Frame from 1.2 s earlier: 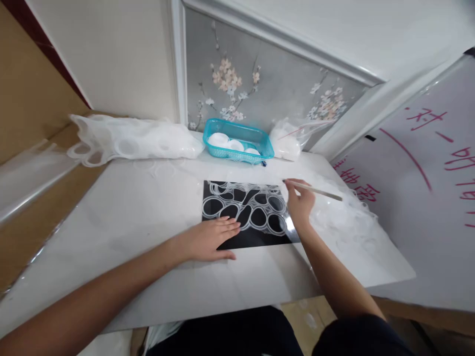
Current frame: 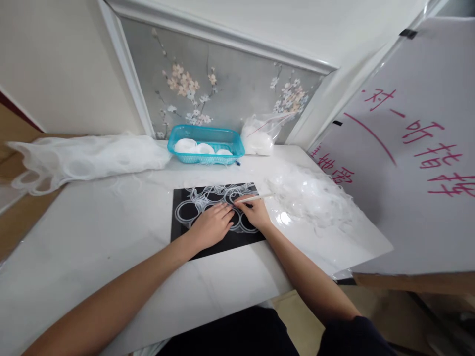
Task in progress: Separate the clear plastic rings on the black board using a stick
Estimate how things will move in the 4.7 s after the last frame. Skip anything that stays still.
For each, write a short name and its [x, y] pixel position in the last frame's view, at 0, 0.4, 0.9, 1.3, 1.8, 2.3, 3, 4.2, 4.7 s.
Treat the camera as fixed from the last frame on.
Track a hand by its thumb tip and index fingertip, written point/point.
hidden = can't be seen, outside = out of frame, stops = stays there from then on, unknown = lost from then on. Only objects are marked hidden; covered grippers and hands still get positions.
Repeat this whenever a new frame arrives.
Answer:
white stick tool: [254, 198] [254, 199] [287, 188] [261, 206] [265, 205] [274, 190] [278, 227] [253, 222] [254, 221]
left hand: [233, 220]/[235, 212] [233, 224]/[235, 215] [230, 223]/[236, 216] [224, 225]/[241, 219] [225, 227]/[242, 221] [222, 227]/[243, 222] [236, 241]/[244, 242] [238, 257]/[244, 246] [237, 255]/[239, 241]
right hand: [236, 201]/[233, 206] [235, 203]/[232, 206] [272, 181]/[265, 182] [251, 206]/[249, 211] [252, 206]/[250, 209] [272, 193]/[265, 192] [254, 231]/[251, 236] [235, 228]/[233, 233] [237, 228]/[236, 231]

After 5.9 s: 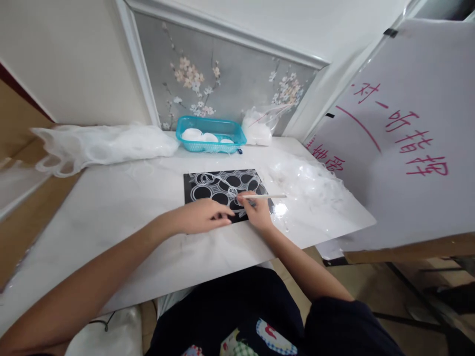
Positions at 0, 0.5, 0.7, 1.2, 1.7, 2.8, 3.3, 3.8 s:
white stick tool: [263, 197] [219, 185] [221, 187] [223, 189] [218, 201] [219, 195] [253, 167] [240, 199]
left hand: [226, 220]/[231, 217] [191, 211]/[199, 207] [190, 212]/[199, 206] [190, 212]/[198, 206] [191, 210]/[200, 206] [189, 209]/[198, 207] [186, 205]/[198, 205] [206, 225]/[208, 224]
right hand: [240, 196]/[236, 200] [202, 196]/[201, 201] [201, 199]/[200, 202] [202, 199]/[201, 202] [203, 203]/[198, 206] [202, 202]/[198, 206] [233, 166]/[228, 167] [218, 206]/[216, 210]

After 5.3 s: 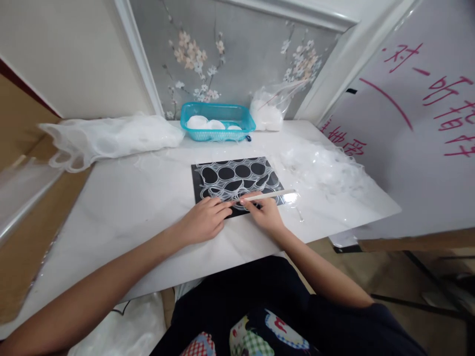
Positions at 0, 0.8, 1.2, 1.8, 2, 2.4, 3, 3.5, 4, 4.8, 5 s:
white stick tool: [268, 195] [262, 200] [257, 207] [322, 157] [268, 195] [266, 196] [372, 139] hidden hidden [235, 160] [338, 80]
clear plastic sheet with ring cutouts: [237, 180] [237, 180] [237, 180] [237, 180] [237, 180] [237, 180] [237, 180] [237, 180] [237, 180] [236, 192] [267, 163]
bunch of clear plastic rings: [242, 198] [241, 195] [242, 194] [274, 172] [242, 192] [242, 193] [244, 179] [250, 130] [248, 128] [169, 90] [217, 146]
right hand: [243, 200]/[239, 203] [241, 203]/[236, 206] [243, 205]/[236, 206] [276, 158]/[268, 165] [241, 196]/[238, 200] [240, 200]/[236, 202] [298, 138]/[281, 144] [275, 74]/[268, 98] [259, 100]/[259, 107] [228, 180]/[230, 187] [282, 116]/[280, 123]

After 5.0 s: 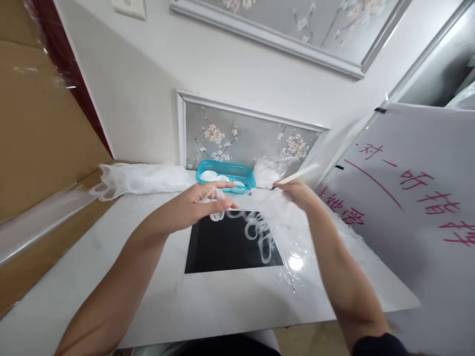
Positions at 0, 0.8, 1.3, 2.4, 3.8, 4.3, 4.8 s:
white stick tool: [294, 177] [231, 251] stops
bunch of clear plastic rings: [216, 205] [207, 185] [223, 205] [227, 231] [229, 222] stops
left hand: [234, 201]/[232, 208] [227, 187]/[230, 187] [213, 175]/[235, 177] [215, 200]/[248, 201] [245, 226]/[249, 192] [243, 228]/[251, 193] [243, 231]/[250, 192]
right hand: [275, 184]/[274, 189] [233, 202]/[227, 199] [238, 198]/[222, 259] [235, 279]/[192, 277] [242, 254]/[197, 277] [244, 251]/[201, 274] [248, 253]/[206, 274]

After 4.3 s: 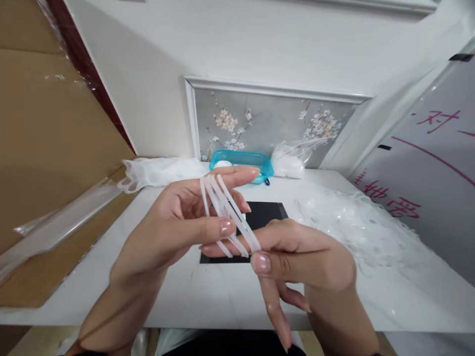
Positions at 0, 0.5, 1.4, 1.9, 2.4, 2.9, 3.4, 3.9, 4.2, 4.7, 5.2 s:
bunch of clear plastic rings: [229, 216] [230, 216] [226, 201] [252, 200] [258, 206] [256, 203] [253, 207] [255, 214] [256, 213] [256, 213] [262, 208]
left hand: [245, 224]/[257, 179] [244, 228]/[256, 178] [237, 227]/[247, 237] [236, 225]/[247, 232] [250, 242]/[261, 252] [260, 225]/[266, 218] [252, 214]/[248, 235] [250, 213]/[242, 241] [249, 210]/[247, 239] [245, 206]/[252, 236] [249, 210]/[251, 233]
right hand: [244, 254]/[199, 272] [250, 256]/[204, 273] [227, 230]/[210, 191] [253, 219]/[238, 172] [244, 215]/[233, 172] [229, 233]/[223, 183] [225, 240]/[220, 188] [243, 243]/[229, 182] [249, 241]/[232, 183] [250, 237]/[233, 184] [253, 234]/[230, 192]

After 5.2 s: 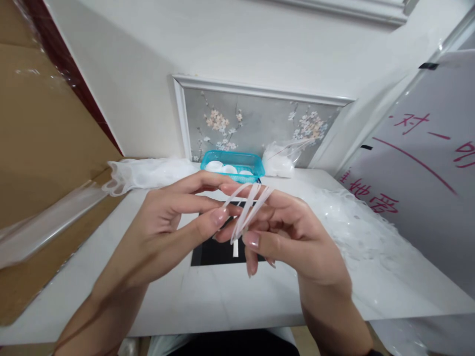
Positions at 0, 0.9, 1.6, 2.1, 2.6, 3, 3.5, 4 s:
bunch of clear plastic rings: [249, 210] [248, 190] [280, 176] [262, 193] [237, 231] [240, 246] [241, 246] [247, 254]
single clear plastic ring: hidden hidden [206, 192] [209, 184] [222, 219] [212, 223] [215, 223] [220, 229]
left hand: [235, 212]/[238, 235] [229, 198]/[238, 210] [200, 167]/[213, 182] [220, 193]/[227, 174] [231, 232]/[229, 252] [164, 197]/[141, 232] [154, 199]/[132, 236] [152, 202]/[121, 239]
right hand: [239, 236]/[217, 194] [229, 195]/[225, 201] [290, 160]/[287, 164] [250, 187]/[242, 159] [236, 183]/[183, 214] [241, 184]/[184, 197] [239, 188]/[183, 197] [248, 189]/[181, 198]

